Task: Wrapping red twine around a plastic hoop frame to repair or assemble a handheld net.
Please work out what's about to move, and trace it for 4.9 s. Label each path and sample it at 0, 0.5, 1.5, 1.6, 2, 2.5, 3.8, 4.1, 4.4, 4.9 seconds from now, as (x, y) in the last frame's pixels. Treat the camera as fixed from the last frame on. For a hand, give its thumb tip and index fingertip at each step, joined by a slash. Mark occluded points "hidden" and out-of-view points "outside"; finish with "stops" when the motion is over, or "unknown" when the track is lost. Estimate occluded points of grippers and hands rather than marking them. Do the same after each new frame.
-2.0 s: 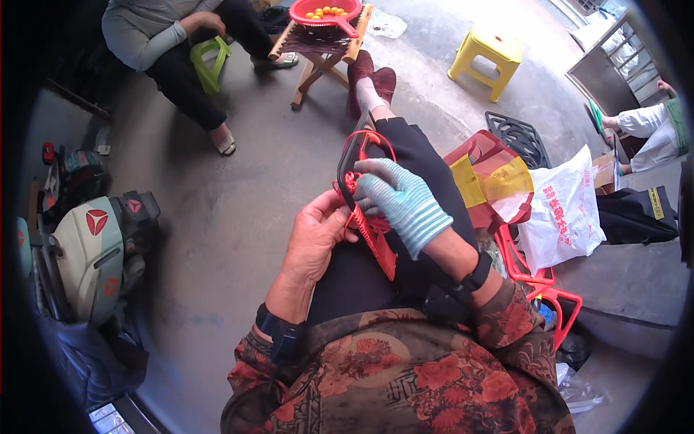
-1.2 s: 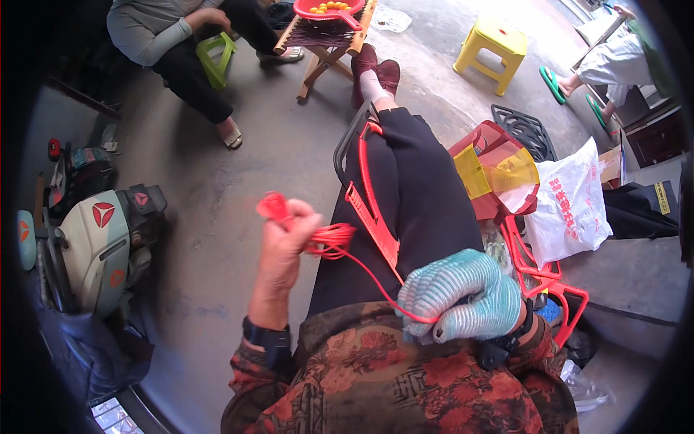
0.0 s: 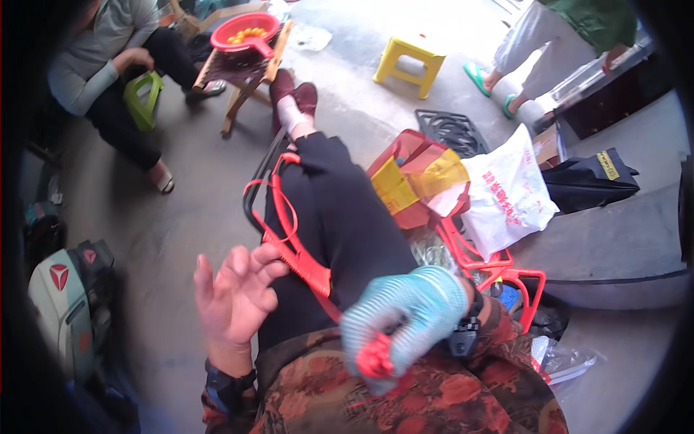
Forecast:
bundle of red twine: (376, 358) (543, 418) (322, 192) (294, 192) (215, 239) (242, 255) (300, 196) (330, 191) (353, 293) (295, 246)
black hoop frame partly wrapped in red: (286, 217) (286, 217) (286, 217) (286, 217) (286, 217) (286, 217) (288, 212) (285, 219) (285, 219) (278, 200)
left hand: (209, 252)/(255, 273) (212, 246)/(266, 254) (204, 236)/(214, 197) (247, 221)/(253, 196) (185, 231)/(209, 224) (257, 244)/(253, 239) (266, 238)/(261, 224) (273, 291)/(297, 285) (217, 252)/(271, 257) (232, 306)/(247, 306)
right hand: (399, 386)/(363, 373) (557, 390)/(505, 433) (312, 188)/(322, 171) (289, 198)/(298, 187) (281, 216)/(294, 143) (338, 303)/(325, 300) (308, 184)/(300, 179) (359, 145)/(339, 153) (363, 254)/(330, 260) (282, 259)/(297, 238)

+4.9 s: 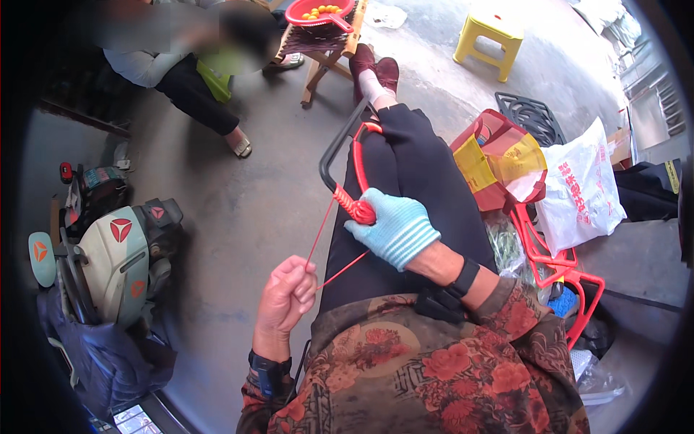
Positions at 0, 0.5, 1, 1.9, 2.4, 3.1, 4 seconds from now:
bundle of red twine: (365, 214) (363, 230) (364, 237) (397, 232) (404, 236) (406, 166) (231, 275)
black hoop frame partly wrapped in red: (351, 168) (347, 170) (346, 174) (383, 170) (387, 173) (374, 179) (371, 184)
left hand: (296, 266)/(311, 268) (324, 191)/(331, 179) (320, 191)/(339, 193) (367, 245)/(375, 249) (373, 264)/(375, 277) (355, 214)/(357, 191) (200, 244)/(221, 263)
right hand: (351, 225)/(368, 206) (359, 242)/(368, 218) (364, 242)/(369, 223) (395, 241)/(405, 230) (398, 242)/(409, 225) (396, 174)/(403, 157) (403, 291)/(399, 280)

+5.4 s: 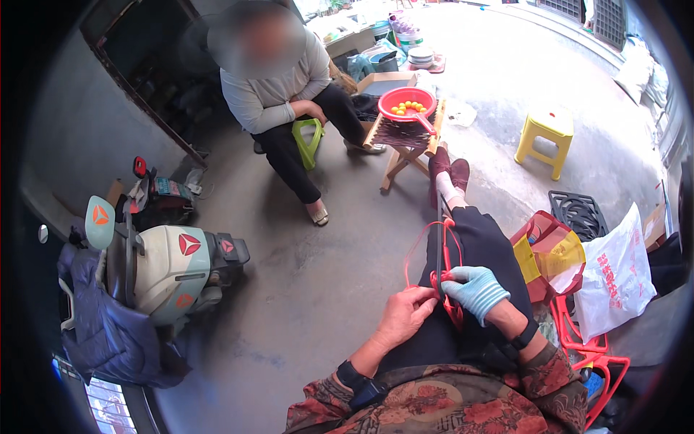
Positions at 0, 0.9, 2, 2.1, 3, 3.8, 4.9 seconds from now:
bundle of red twine: (445, 284) (504, 308) (498, 335) (475, 338) (443, 312) (494, 250) (219, 321)
left hand: (430, 298)/(431, 291) (420, 318)/(438, 331) (385, 325)/(407, 331) (373, 307)/(401, 307) (367, 383)/(371, 385) (381, 280)/(388, 248) (193, 300)/(204, 310)
right hand: (445, 283)/(444, 281) (503, 293)/(495, 292) (486, 321)/(478, 325) (465, 350)/(465, 352) (442, 318)/(452, 307) (495, 252)/(499, 242) (407, 330)/(413, 315)

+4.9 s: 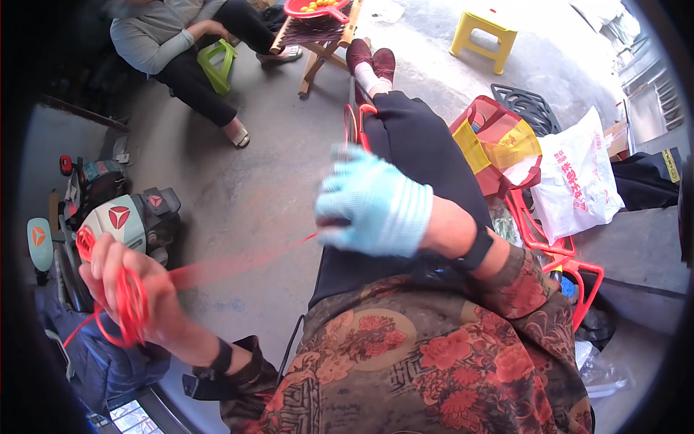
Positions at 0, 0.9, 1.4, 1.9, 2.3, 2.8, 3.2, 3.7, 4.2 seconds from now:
bundle of red twine: (114, 284) (334, 217) (345, 209) (286, 166) (293, 163) (370, 174) (523, 192) (538, 208) (470, 200)
black hoop frame partly wrapped in red: (358, 146) (367, 159) (371, 161) (373, 160) (368, 155) (365, 151) (373, 155) stops
left hand: (85, 269)/(97, 277) (344, 209)/(344, 196) (368, 201)/(357, 184) (296, 176)/(292, 154) (290, 168)/(295, 154) (361, 195)/(359, 188) (320, 194)/(365, 212) (268, 259)/(281, 262) (288, 277)/(291, 269)
right hand: (332, 239)/(336, 219) (500, 314)/(476, 303) (516, 304)/(487, 302) (547, 168)/(534, 147) (385, 192)/(391, 186) (375, 184)/(382, 174) (536, 227)/(497, 219) (554, 186)/(532, 178) (457, 202)/(449, 189)

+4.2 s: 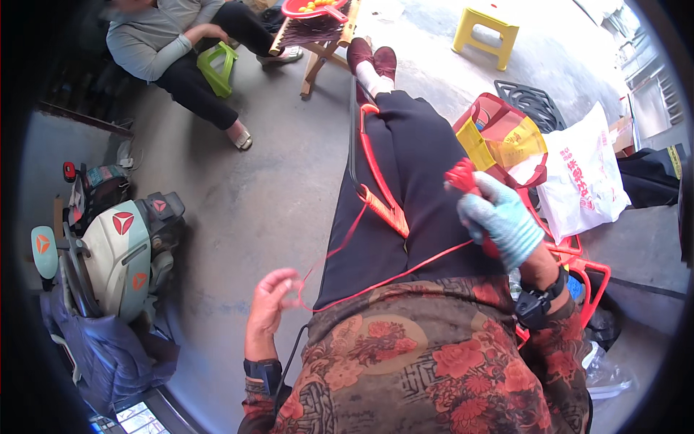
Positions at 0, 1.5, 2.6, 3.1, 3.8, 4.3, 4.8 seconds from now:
bundle of red twine: (473, 201) (413, 174) (401, 295) (380, 238) (374, 203) (430, 167) (440, 176)
left hand: (291, 281)/(295, 274) (374, 258)/(373, 257) (372, 261)/(372, 259) (381, 260)/(379, 262) (364, 253)/(364, 255) (318, 202)/(319, 199) (314, 223)/(318, 216)
right hand: (459, 203)/(450, 189) (426, 192)/(423, 168) (409, 289)/(406, 276) (399, 242)/(403, 233) (389, 225)/(395, 213) (441, 137)/(403, 136) (448, 156)/(419, 141)

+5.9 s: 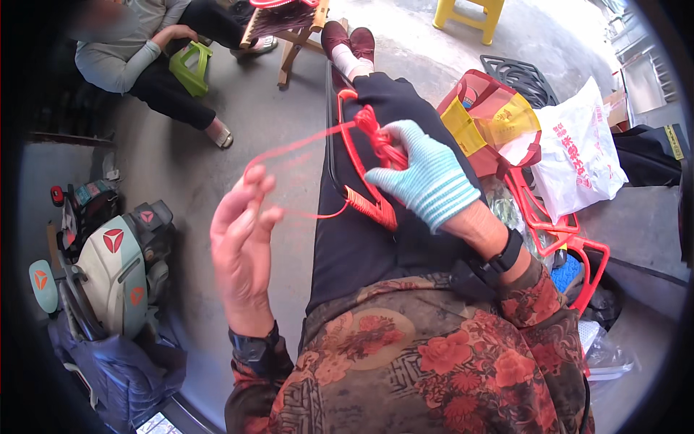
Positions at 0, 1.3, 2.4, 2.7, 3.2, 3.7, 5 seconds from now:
bundle of red twine: (382, 143) (216, 299) (342, 206) (342, 195) (479, 326) (374, 206) (478, 220)
black hoop frame partly wrapped in red: (351, 154) (339, 132) (344, 150) (345, 150) (347, 156) (347, 147) (346, 155)
left hand: (257, 210)/(260, 187) (211, 305)/(197, 286) (336, 195)/(342, 190) (329, 181)/(332, 177) (285, 209)/(341, 238) (318, 268)/(325, 274) (325, 250)/(335, 264)
right hand: (375, 165)/(387, 137) (358, 271)/(343, 249) (365, 186)/(356, 159) (375, 190)/(381, 177) (516, 298)/(487, 303) (360, 220)/(371, 198) (458, 188)/(442, 191)

